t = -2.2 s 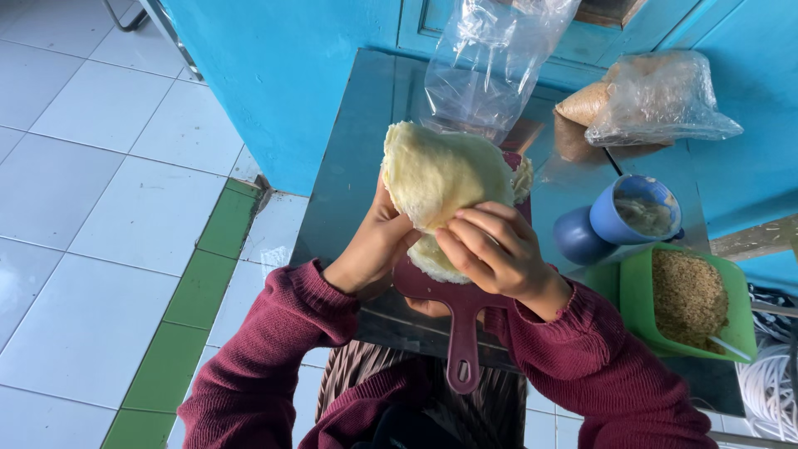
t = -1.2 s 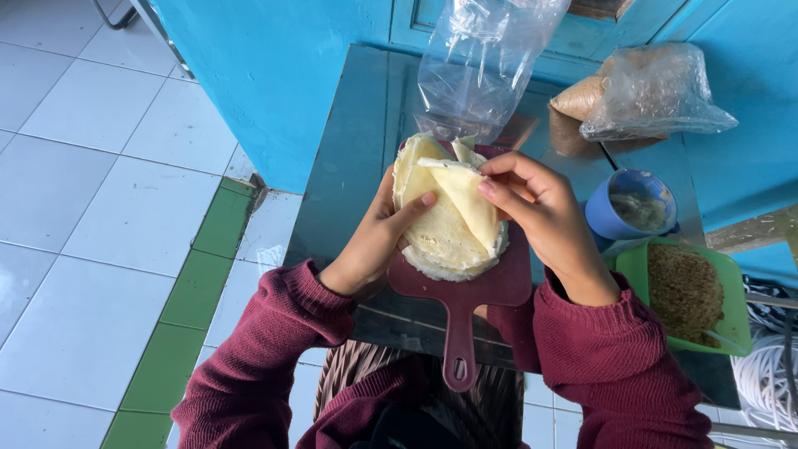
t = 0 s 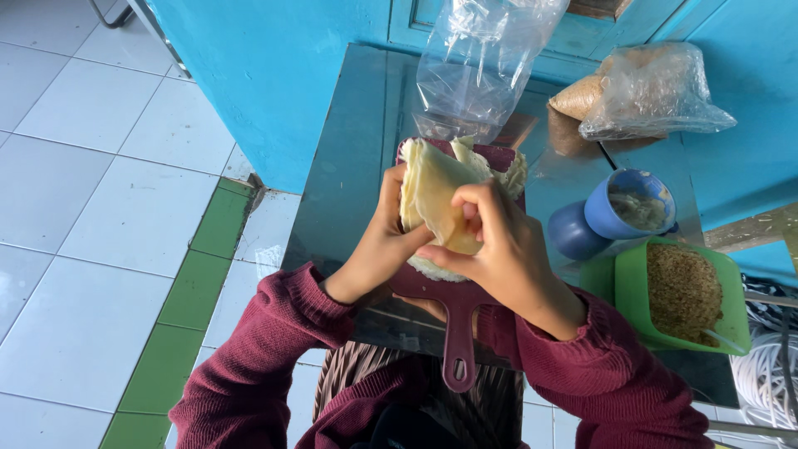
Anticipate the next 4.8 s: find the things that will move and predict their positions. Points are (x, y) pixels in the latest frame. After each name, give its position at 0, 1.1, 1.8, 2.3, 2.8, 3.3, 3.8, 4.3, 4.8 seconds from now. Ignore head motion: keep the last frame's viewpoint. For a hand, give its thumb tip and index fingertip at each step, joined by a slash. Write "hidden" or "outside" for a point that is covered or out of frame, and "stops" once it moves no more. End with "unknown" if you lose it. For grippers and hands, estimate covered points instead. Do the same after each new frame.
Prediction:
stack of pale round pastry wrappers: (430, 193) (432, 217) (410, 215) (411, 221) (413, 206) (423, 214) (399, 208) stops
single thin pastry wrapper: (451, 200) (471, 209) (436, 225) (478, 196) (508, 176) (510, 169) hidden hidden hidden
left hand: (439, 223)/(424, 167) (413, 224)/(426, 198) (405, 227)/(412, 192) (376, 215)/(401, 203) (363, 203)/(390, 196) (386, 210)/(406, 187) (400, 235)/(390, 191) (389, 240)/(397, 197) (389, 242)/(398, 210)
right hand: (423, 245)/(456, 201) (482, 193)/(468, 187) (438, 222)/(440, 214) (518, 164)/(520, 155) (559, 141)/(568, 125) (510, 170)/(514, 161) (401, 250)/(408, 238) (416, 234)/(413, 232) (405, 237)/(407, 231)

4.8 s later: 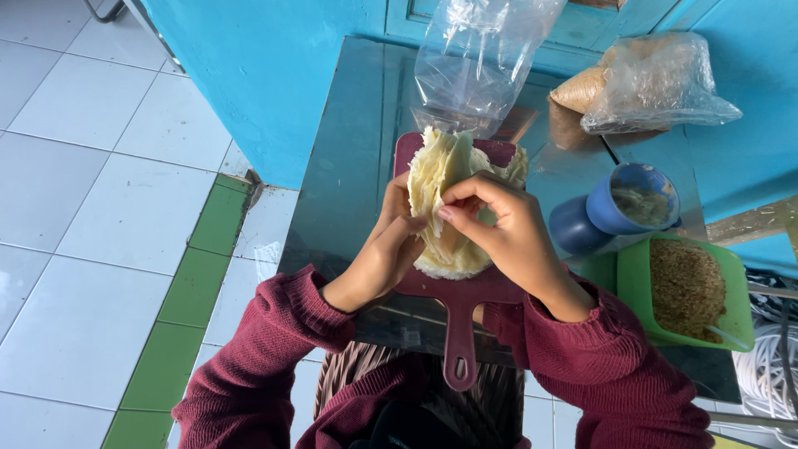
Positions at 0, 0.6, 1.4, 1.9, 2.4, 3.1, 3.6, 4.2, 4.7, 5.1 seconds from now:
stack of pale round pastry wrappers: (434, 181) (426, 184) (428, 180) (430, 178) (429, 182) (429, 182) (430, 183) (427, 182) (423, 184) (414, 170)
single thin pastry wrapper: hidden hidden hidden hidden hidden hidden hidden hidden (468, 216) (453, 208)
left hand: (418, 221)/(429, 178) (434, 227)/(429, 192) (437, 220)/(426, 197) (440, 218)/(426, 194) (441, 218)/(425, 196) (435, 220)/(421, 192) (442, 226)/(419, 199) (436, 226)/(420, 193) (426, 227)/(443, 218) (456, 238)/(442, 210)
right hand: (443, 212)/(444, 204) (449, 217)/(454, 209) (452, 214)/(460, 205) (455, 213)/(461, 202) (456, 215)/(463, 202) (458, 222)/(457, 211) (457, 219)/(463, 211) (460, 224)/(457, 214) (474, 209)/(468, 203) (469, 230)/(456, 198)

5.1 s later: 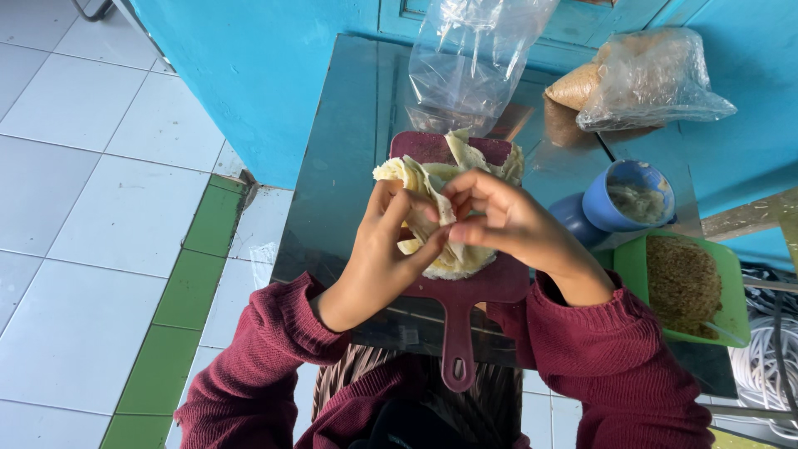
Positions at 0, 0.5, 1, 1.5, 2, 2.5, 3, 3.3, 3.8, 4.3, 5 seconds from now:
left hand: (445, 236)/(433, 212) (436, 228)/(438, 214) (444, 233)/(431, 217) (437, 229)/(435, 215) (433, 232)/(428, 220) (429, 230)/(422, 217) (428, 231)/(421, 219) (433, 236)/(423, 220) (429, 234)/(422, 219) stops

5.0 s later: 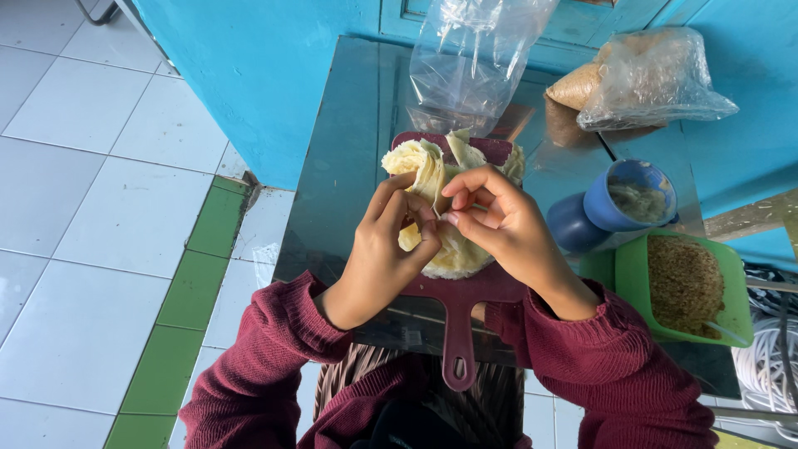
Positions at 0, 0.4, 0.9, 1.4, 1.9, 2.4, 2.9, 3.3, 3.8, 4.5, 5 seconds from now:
stack of pale round pastry wrappers: (418, 170) (418, 170) (418, 173) (414, 169) (416, 181) (400, 204) (393, 239) (420, 217) (403, 175) stops
single thin pastry wrapper: (438, 200) (440, 203) (452, 213) (449, 213) (447, 215) (441, 222) (487, 219) (482, 208) (477, 206) (447, 191) (445, 222)
left hand: (434, 226)/(424, 209) (432, 226)/(426, 212) (434, 225)/(427, 211) (448, 227)/(431, 203) (432, 221)/(420, 207) (414, 231)/(401, 213) (374, 217)/(380, 191) (414, 197)/(432, 174) (450, 205)/(470, 215) (421, 195)/(439, 187) (430, 205)/(435, 178)
right hand: (454, 220)/(449, 196) (457, 219)/(453, 195) (466, 211)/(466, 191) (460, 208)/(461, 189) (462, 221)/(459, 199) (456, 209)/(457, 197) (505, 170)/(508, 160) (515, 160)/(521, 152) (511, 154)/(517, 145) (431, 217)/(454, 204) (472, 205)/(465, 201)

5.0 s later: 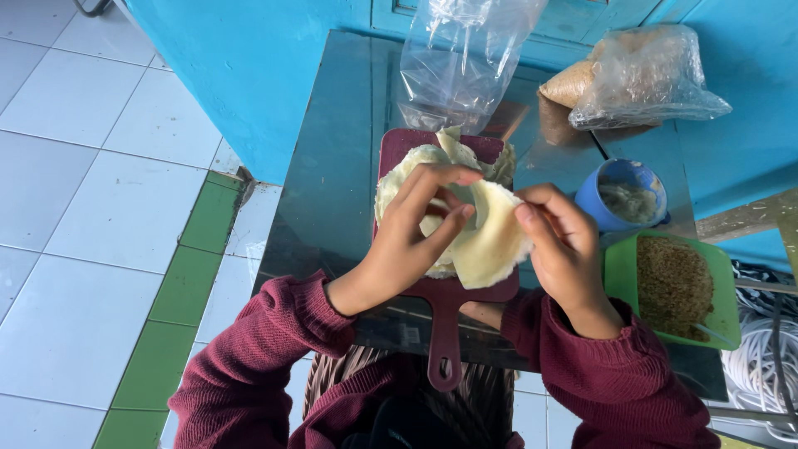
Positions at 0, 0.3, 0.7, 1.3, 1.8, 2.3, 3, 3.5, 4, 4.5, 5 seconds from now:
single thin pastry wrapper: (489, 234) (491, 232) (489, 232) (486, 235) (490, 231) (506, 225) (522, 200) (529, 187) (519, 213) (523, 215) (514, 213)
left hand: (470, 211)/(479, 172) (477, 223)/(464, 192) (481, 218)/(476, 199) (478, 214)/(493, 194) (490, 227)/(491, 191) (483, 249)/(506, 230) (507, 217)/(512, 185) (514, 197)/(515, 173) (499, 205)/(493, 194) (512, 214)/(506, 194) (502, 220)/(488, 201)
right hand: (525, 210)/(513, 204) (525, 207)/(518, 202) (529, 215)/(522, 198) (523, 212)/(512, 206) (531, 215)/(520, 205) (541, 224)/(535, 217) (529, 208)/(533, 196) (531, 207)/(537, 193) (535, 213)/(541, 215) (524, 223)/(527, 214) (527, 227)/(539, 223)

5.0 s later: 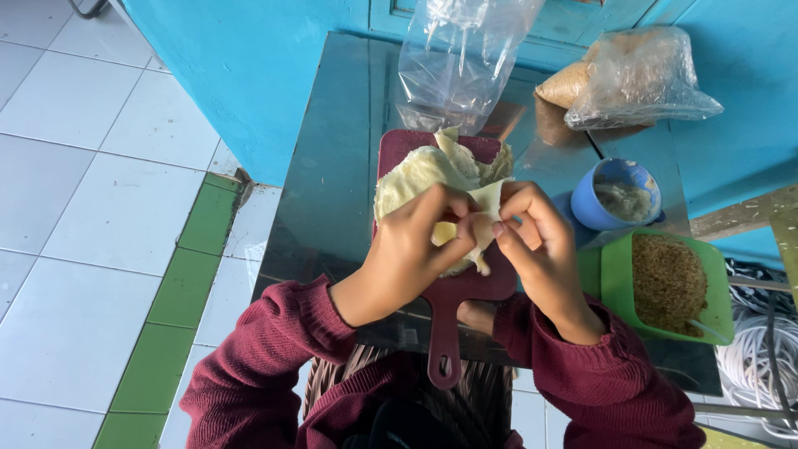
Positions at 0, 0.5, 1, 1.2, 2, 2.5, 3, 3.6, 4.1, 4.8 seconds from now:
single thin pastry wrapper: (481, 218) (482, 160) (485, 208) (478, 196) (494, 197) (471, 183) (478, 203) (485, 187) (468, 203) (482, 209)
left hand: (471, 225)/(457, 210) (497, 194)/(484, 177) (471, 185)/(479, 172) (475, 187)/(482, 180) (470, 186)/(462, 191) (480, 197)/(465, 180) (459, 198)/(460, 168) (441, 153)/(435, 156) (463, 173)/(456, 171) (490, 199)/(480, 168)
right hand: (494, 228)/(503, 225) (505, 191)/(508, 183) (497, 179)/(501, 165) (484, 188)/(491, 171) (517, 171)/(509, 165) (475, 194)/(490, 179) (497, 188)/(499, 165) (534, 168)/(535, 163) (490, 180)/(506, 174) (500, 166)/(495, 163)

